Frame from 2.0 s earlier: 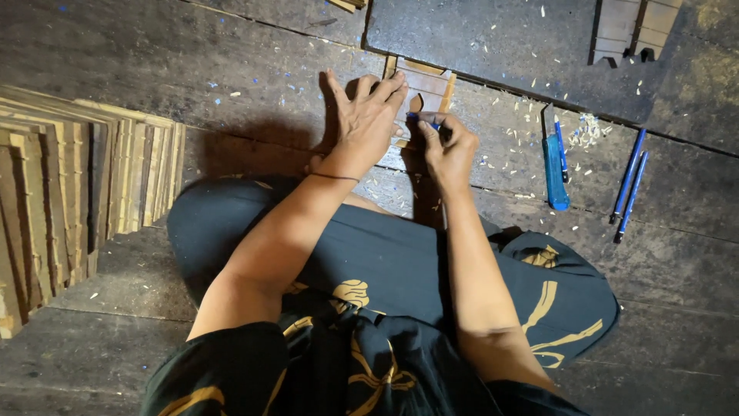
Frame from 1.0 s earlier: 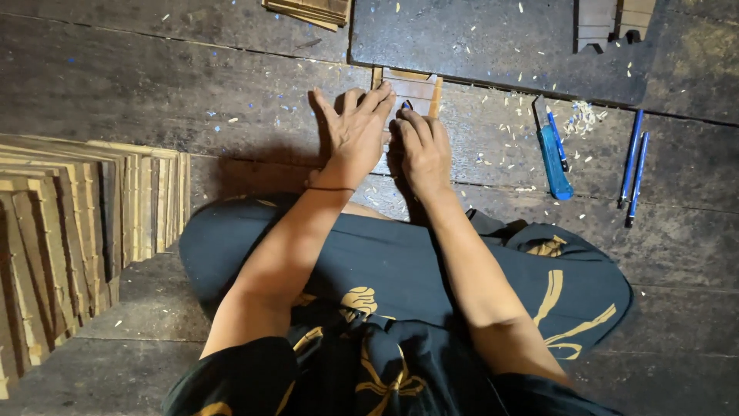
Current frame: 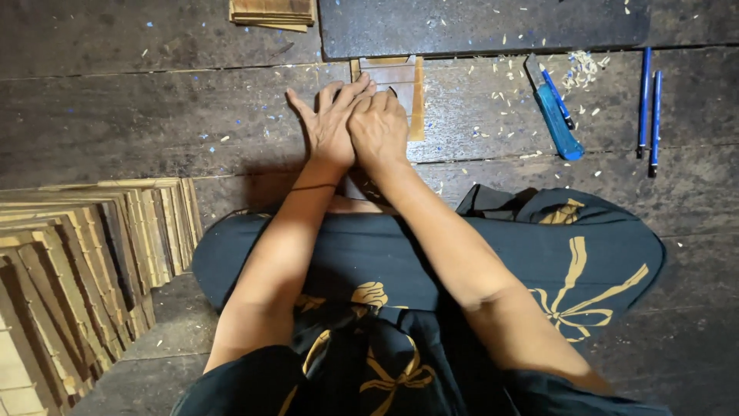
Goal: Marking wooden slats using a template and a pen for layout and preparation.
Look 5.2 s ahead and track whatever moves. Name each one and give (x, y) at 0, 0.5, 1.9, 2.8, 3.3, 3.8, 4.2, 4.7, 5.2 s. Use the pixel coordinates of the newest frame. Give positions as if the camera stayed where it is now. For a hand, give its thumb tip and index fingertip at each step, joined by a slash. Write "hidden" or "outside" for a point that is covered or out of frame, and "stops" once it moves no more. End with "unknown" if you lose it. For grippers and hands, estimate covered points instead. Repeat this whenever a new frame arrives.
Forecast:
grey-brown template with cutout: (388, 96) (389, 96) (381, 94) (384, 94) (382, 92) (382, 92) (382, 92) (441, 98) (465, 93)
blue pen: hidden hidden (393, 72) (401, 157) (361, 171) (373, 139) hidden hidden hidden
orange-brown wooden slat: (390, 98) (391, 99) (381, 97) (384, 96) (382, 93) (380, 94) (381, 94) (378, 81) (395, 103)
left hand: (377, 114)/(375, 87) (377, 115)/(376, 89) (374, 121)/(367, 81) (371, 115)/(367, 78) (367, 114)/(365, 75) (366, 114)/(363, 75) (367, 114)/(363, 76) (365, 97)/(352, 70) (423, 131)/(381, 66)
right hand: (365, 103)/(373, 89) (363, 110)/(373, 95) (390, 86)/(389, 81) (393, 159)/(389, 151) (364, 173)/(354, 163) (377, 157)/(373, 145) (396, 152)/(399, 154) (434, 140)/(441, 116) (456, 133)/(461, 108)

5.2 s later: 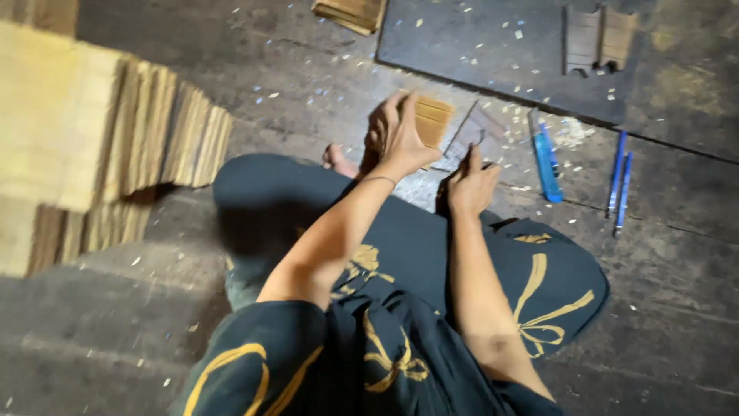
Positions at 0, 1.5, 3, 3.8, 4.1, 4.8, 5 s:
grey-brown template with cutout: (477, 135) (479, 138) (480, 125) (491, 138) stops
orange-brown wooden slat: (423, 124) outside outside outside stops
orange-brown wooden slat: (351, 8) (351, 8) (351, 8) (351, 8) outside (419, 32) (411, 83)
left hand: (439, 153)/(418, 93) (131, 320)/(92, 271) outside (336, 95)/(312, 68) (396, 22)/outside (396, 27)/(421, 39) (411, 103)/(402, 83)
right hand: (463, 166)/(471, 147) (455, 155)/(479, 148) (464, 136)/(483, 135) (452, 151)/(484, 149) stops

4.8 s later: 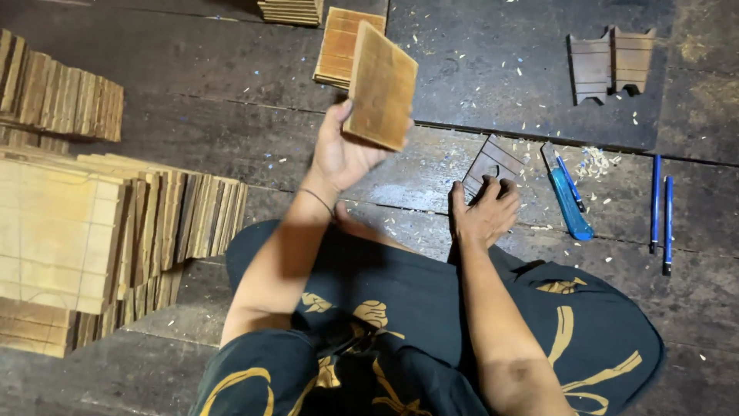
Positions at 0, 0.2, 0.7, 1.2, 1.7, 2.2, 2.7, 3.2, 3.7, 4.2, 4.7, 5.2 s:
grey-brown template with cutout: (494, 170) (492, 170) (489, 168) (480, 168) (470, 167) (398, 179) (396, 160) stops
orange-brown wooden slat: (381, 87) (391, 128) (399, 167) (399, 159) (399, 152) (402, 145) (400, 152) stops
left hand: (350, 91)/(385, 92) (386, 152)/(384, 129) (404, 204)/(387, 160) (386, 199)/(375, 158) (391, 193)/(377, 147) (368, 163)/(367, 138) (375, 170)/(371, 145) (380, 176)/(374, 149) (380, 175)/(374, 143) (376, 180)/(371, 140) (380, 185)/(375, 139) (379, 187)/(375, 140)
right hand: (455, 184)/(489, 181) (454, 183)/(487, 180) (450, 183)/(483, 180) (460, 199)/(474, 180) (452, 202)/(463, 181) (392, 210)/(396, 189) (400, 203)/(421, 180) (398, 193)/(411, 173) (403, 190)/(414, 169) (400, 198)/(422, 174) (403, 190)/(418, 173) (403, 191)/(418, 172)

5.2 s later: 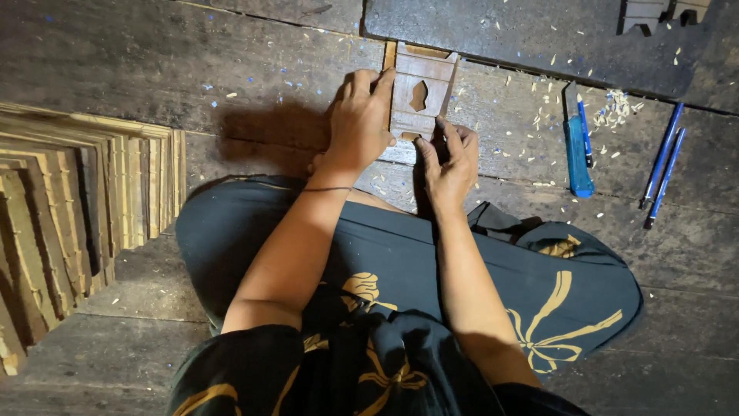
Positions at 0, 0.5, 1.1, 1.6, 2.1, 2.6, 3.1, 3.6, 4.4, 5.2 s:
grey-brown template with cutout: (420, 96) (413, 93) (413, 90) (415, 89) (414, 88) (417, 91) (413, 79) (416, 74) (417, 78) (419, 83)
blue pen: hidden (478, 138) (464, 67) (468, 115) (457, 85) (417, 145) hidden hidden hidden hidden
left hand: (386, 131)/(392, 71) (410, 133)/(406, 75) (407, 127)/(405, 73) (410, 128)/(406, 73) (406, 125)/(407, 73) (407, 62)/(400, 60) (401, 47)/outside (408, 40)/outside (407, 16)/outside (389, 31)/outside
right hand: (419, 140)/(440, 119) (511, 126)/(483, 123) (461, 77)/(464, 65) (467, 126)/(469, 112) (462, 93)/(460, 83) (420, 165)/(420, 149) (377, 103)/(376, 81) (375, 98)/(378, 82) (378, 81)/(379, 67) (391, 170)/(390, 146)

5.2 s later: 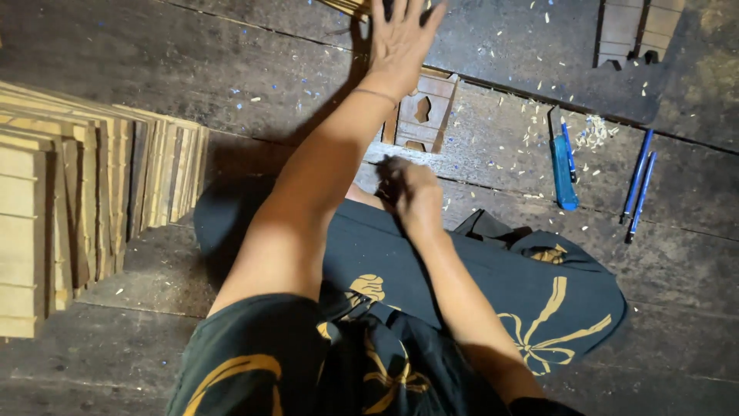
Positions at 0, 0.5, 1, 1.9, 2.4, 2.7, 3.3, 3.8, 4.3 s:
grey-brown template with cutout: (424, 110) (413, 111) (410, 106) (415, 101) (411, 100) (410, 100) (410, 102) stops
blue pen: hidden (436, 87) (425, 67) (433, 62) (438, 68) (427, 71) (447, 77) (407, 148) (407, 145)
left hand: (395, 64)/(440, 8) (402, 127)/(409, 104) (396, 115)/(396, 105) (399, 115)/(406, 95) (399, 114)/(403, 90) (396, 113)/(408, 98) (396, 111)/(403, 92) stops
right hand: (394, 188)/(395, 165) (433, 88)/(438, 83) (424, 68)/(425, 68) (436, 61)/(438, 59) (443, 73)/(445, 69) (428, 73)/(427, 68) (449, 91)/(447, 84) (407, 164)/(408, 151) (412, 167)/(409, 149)

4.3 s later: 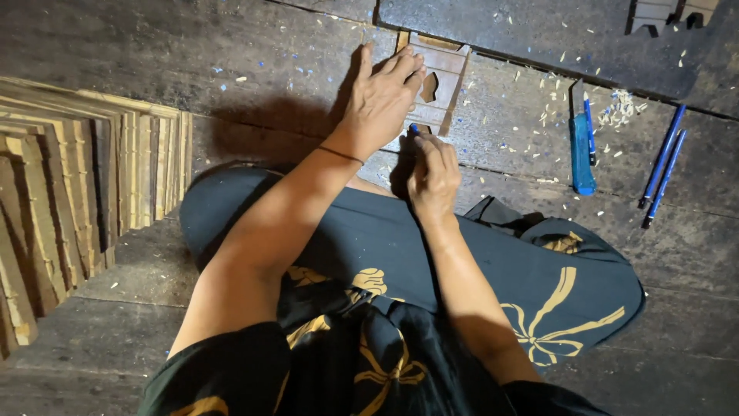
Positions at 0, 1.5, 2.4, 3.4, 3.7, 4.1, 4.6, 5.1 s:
blue pen: (417, 133) (407, 147) (455, 105) (443, 90) (441, 88) (438, 102) (448, 87) (437, 87)
right hand: (421, 156)/(419, 138) (414, 164)/(408, 150) (453, 114)/(456, 107) (444, 105)/(445, 92) (444, 103)/(444, 91) (443, 109)/(441, 99) (448, 100)/(440, 90) (429, 117)/(431, 95)

